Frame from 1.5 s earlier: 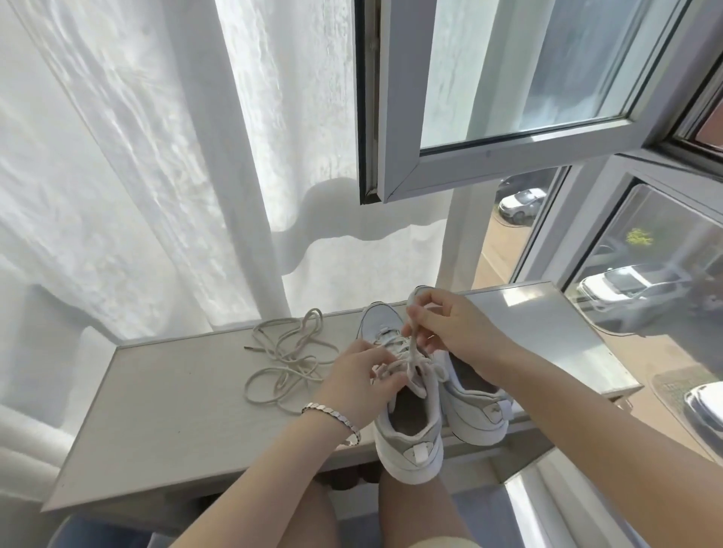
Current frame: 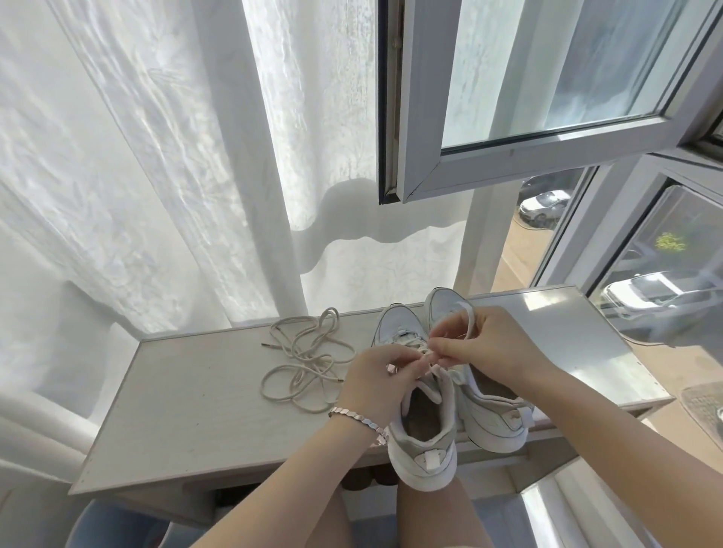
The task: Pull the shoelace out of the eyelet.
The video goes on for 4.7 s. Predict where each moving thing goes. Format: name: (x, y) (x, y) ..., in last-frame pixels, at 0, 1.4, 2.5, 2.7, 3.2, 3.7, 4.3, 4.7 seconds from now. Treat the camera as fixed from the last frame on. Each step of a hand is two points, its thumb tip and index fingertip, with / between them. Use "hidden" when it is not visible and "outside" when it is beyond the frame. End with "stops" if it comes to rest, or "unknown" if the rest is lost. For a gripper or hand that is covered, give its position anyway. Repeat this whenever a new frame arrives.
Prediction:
white sneaker: (416, 398) (403, 395) (369, 391) (370, 390) (367, 389) (369, 392) (372, 391) (383, 386)
white sneaker shoelace: (423, 353) (404, 364) (379, 344) (379, 340) (373, 351) (348, 357) (347, 363) (378, 339)
left hand: (432, 357)/(435, 364) (321, 361)/(313, 374) (362, 377)/(362, 360) (364, 377)/(360, 361) (367, 375)/(365, 357) (360, 379)/(354, 361) (365, 376)/(357, 357) (379, 375)/(374, 364)
right hand: (426, 346)/(429, 342) (451, 360)/(465, 365) (408, 298)/(436, 301) (412, 284)/(446, 287) (392, 373)/(401, 372) (343, 341)/(365, 360) (329, 359)/(361, 351) (373, 310)/(386, 323)

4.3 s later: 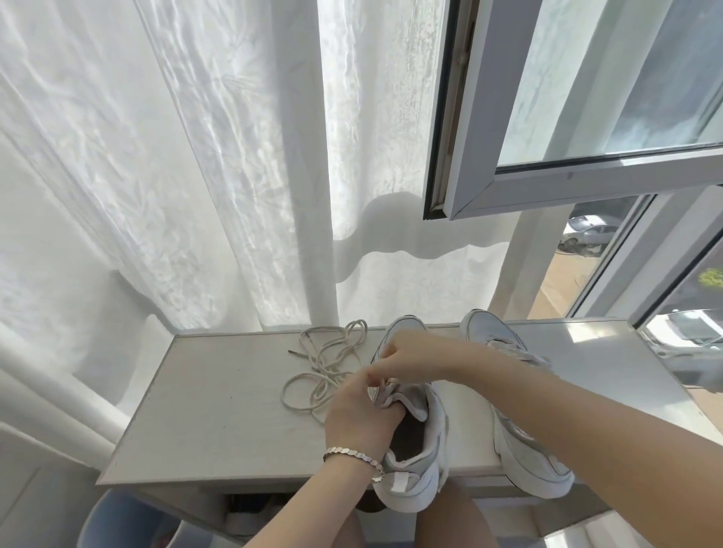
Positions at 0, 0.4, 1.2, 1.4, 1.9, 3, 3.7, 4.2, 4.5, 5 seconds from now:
white sneaker: (408, 414) (421, 410) (420, 413) (417, 412) (414, 412) (418, 415) (420, 415) stops
white sneaker shoelace: (384, 382) (417, 359) (402, 371) (402, 380) (400, 380) (403, 376) (413, 364) (412, 370) (402, 377) (410, 376)
left hand: (399, 396)/(392, 375) (414, 397)/(410, 385) (412, 402)/(412, 382) (414, 403)/(411, 379) (411, 414)/(406, 378) (401, 402)/(401, 394) (401, 398)/(399, 395) (406, 399)/(400, 377) stops
right hand: (365, 375)/(400, 370) (413, 329)/(428, 344) (397, 360)/(412, 362) (392, 375)/(402, 367) (396, 361)/(404, 366) (385, 375)/(386, 366) (383, 308)/(385, 331) (405, 351)/(394, 353) (396, 370)/(397, 372) (413, 367)/(409, 373)

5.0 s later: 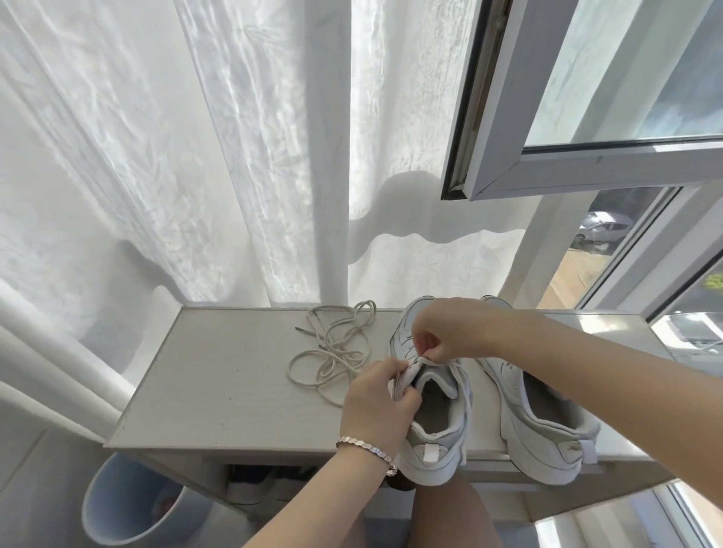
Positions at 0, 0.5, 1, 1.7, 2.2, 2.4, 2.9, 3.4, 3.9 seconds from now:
white sneaker shoelace: (420, 357) (425, 337) (432, 341) (438, 341) (421, 354) (433, 340) (444, 347) (478, 346) (492, 339)
left hand: (414, 381)/(413, 361) (407, 380)/(406, 368) (414, 379)/(413, 365) (416, 381)/(416, 373) (415, 384)/(416, 371) (414, 385)/(416, 374) (418, 383)/(424, 354) (444, 360)/(463, 338) (474, 332)/(471, 342)
right hand: (424, 348)/(419, 354) (442, 309)/(433, 296) (435, 304)/(428, 305) (463, 274)/(449, 278) (421, 351)/(415, 350) (434, 302)/(431, 309) (457, 344)/(461, 341) (486, 309)/(514, 349) (502, 271)/(532, 298)

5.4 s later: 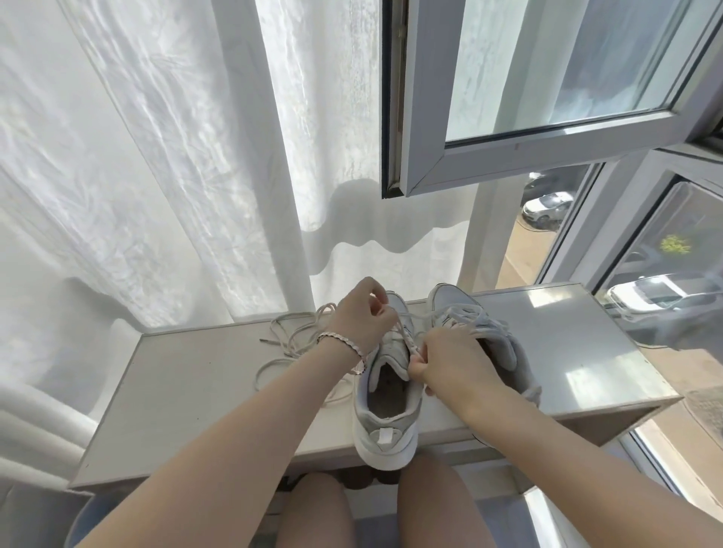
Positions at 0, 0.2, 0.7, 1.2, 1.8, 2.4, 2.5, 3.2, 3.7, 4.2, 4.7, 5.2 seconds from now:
white sneaker: (387, 382) (391, 383) (402, 387) (394, 389) (397, 392) (396, 394) (391, 401) (392, 400) (392, 402) (388, 404) (399, 384) (384, 394)
white sneaker shoelace: (401, 336) (409, 334) (399, 332) (375, 338) (405, 350) (405, 344) (381, 349) (408, 358) (397, 361) (384, 348) (376, 358) (375, 351)
left hand: (385, 311)/(384, 307) (391, 305)/(385, 319) (395, 298)/(372, 305) (350, 295)/(317, 315) (404, 337)/(414, 330) (383, 323)/(394, 324) (323, 301)/(332, 295) (405, 344)/(408, 346) (402, 336)/(406, 339) (353, 325)/(365, 337) (286, 350)/(285, 324) (376, 364)/(370, 352)
right hand: (413, 357)/(431, 370) (417, 354)/(431, 367) (435, 350)/(447, 366) (432, 367)/(441, 380) (416, 357)/(421, 363) (415, 361)/(424, 370) (425, 373)/(433, 383) (407, 365)/(413, 376) (412, 371)/(426, 390) (416, 378)/(430, 396) (420, 324)/(417, 328) (379, 344)/(378, 348)

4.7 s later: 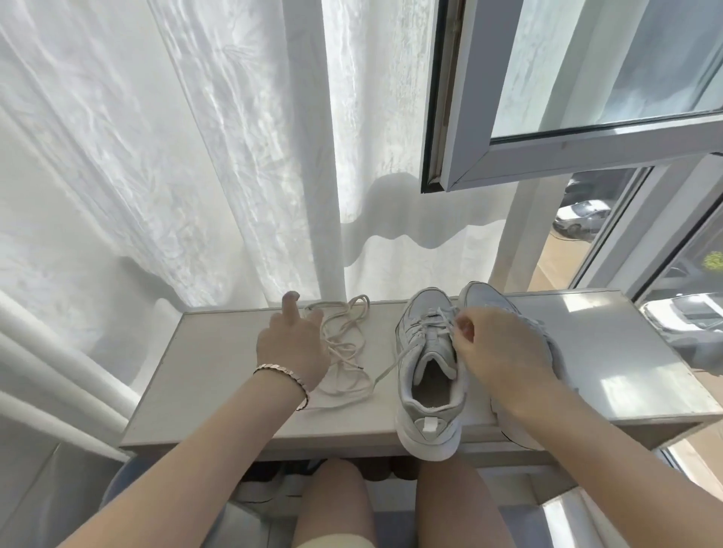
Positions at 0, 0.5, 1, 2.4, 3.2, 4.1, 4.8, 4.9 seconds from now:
white sneaker: (430, 374) (414, 382) (406, 386) (405, 392) (404, 391) (410, 390) stops
white sneaker shoelace: (408, 348) (406, 341) (397, 345) (400, 337) (398, 339) (418, 331) (401, 344) (396, 348)
left hand: (321, 334)/(320, 309) (409, 352)/(402, 341) (399, 362)/(397, 343) stops
right hand: (455, 316)/(451, 321) (411, 334)/(409, 338) (407, 342)/(413, 345) (406, 333)/(396, 328) (393, 339)/(381, 328) (422, 297)/(427, 284) (413, 327)/(374, 319) (403, 339)/(382, 341)

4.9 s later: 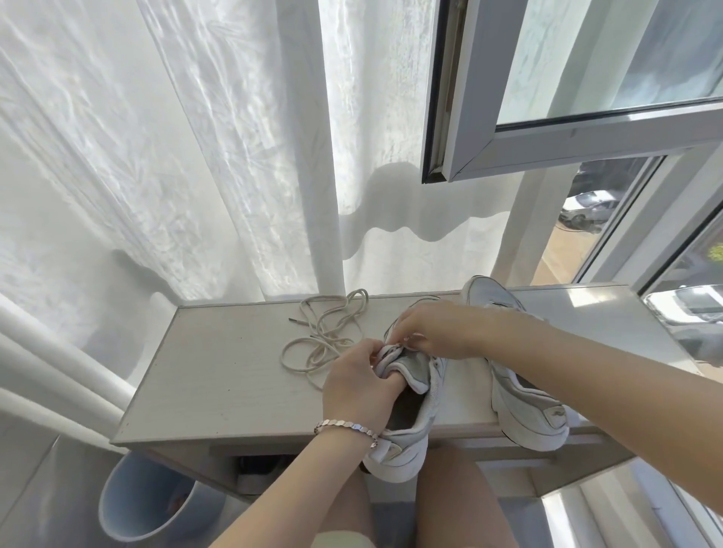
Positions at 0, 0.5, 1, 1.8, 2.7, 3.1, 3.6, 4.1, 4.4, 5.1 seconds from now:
white sneaker shoelace: (395, 345) (411, 332) (400, 335) (419, 329) (402, 330) (405, 327) (413, 322) (408, 332) (413, 322) (423, 318)
left hand: (399, 362)/(396, 345) (399, 365)/(395, 344) (400, 363)/(399, 344) (396, 365)/(392, 347) (427, 356)/(397, 332) (426, 365)/(410, 341) (404, 354)/(392, 333) (408, 354)/(394, 329) (399, 355)/(391, 328) (405, 360)/(401, 330)
right hand: (403, 336)/(381, 338) (423, 303)/(419, 311) (396, 328)/(385, 329) (449, 289)/(437, 298) (415, 333)/(415, 331) (415, 336)/(436, 343) (430, 296)/(440, 305) (398, 316)/(420, 334) (413, 306)/(430, 311) (443, 294)/(450, 287)

